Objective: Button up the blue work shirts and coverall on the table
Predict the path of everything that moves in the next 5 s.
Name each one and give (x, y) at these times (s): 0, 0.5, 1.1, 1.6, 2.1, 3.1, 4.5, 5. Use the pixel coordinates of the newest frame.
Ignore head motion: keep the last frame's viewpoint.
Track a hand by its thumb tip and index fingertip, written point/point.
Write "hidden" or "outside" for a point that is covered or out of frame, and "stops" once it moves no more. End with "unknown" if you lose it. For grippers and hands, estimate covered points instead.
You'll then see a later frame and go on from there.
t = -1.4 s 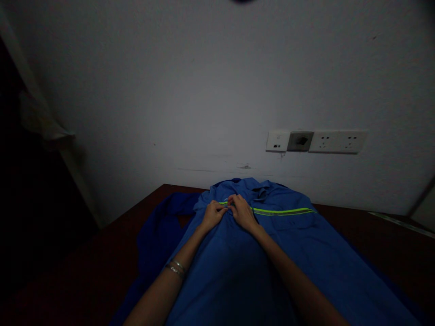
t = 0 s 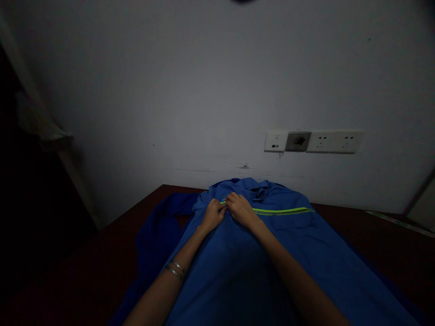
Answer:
light blue work shirt with reflective stripe: (247, 247) (247, 247) (249, 247) (248, 247) (247, 248) (265, 250) (264, 242) (264, 244)
left hand: (225, 208)/(227, 212) (226, 207)/(227, 210) (226, 207)/(227, 211) (226, 207)/(228, 209) (225, 206)/(225, 206) (286, 218)/(285, 214) (283, 215)/(286, 217) (287, 206)/(289, 207)
right hand: (229, 207)/(227, 206) (231, 206)/(228, 203) (232, 207)/(229, 205) (229, 206)/(227, 205) (241, 190)/(234, 189) (322, 201)/(313, 198) (314, 213)/(307, 212) (304, 223)/(299, 222)

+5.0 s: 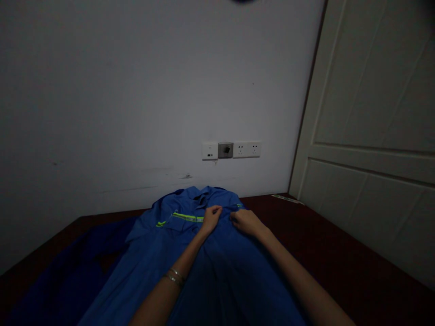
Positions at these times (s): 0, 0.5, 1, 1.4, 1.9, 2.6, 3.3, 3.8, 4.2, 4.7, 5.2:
left hand: (222, 209)/(224, 209) (218, 216)/(221, 208) (219, 216)/(221, 212) (218, 216)/(221, 214) (218, 212)/(221, 211) (223, 211)/(225, 210) (225, 213)/(227, 212) (224, 210)/(228, 213) (224, 215)/(226, 214) stops

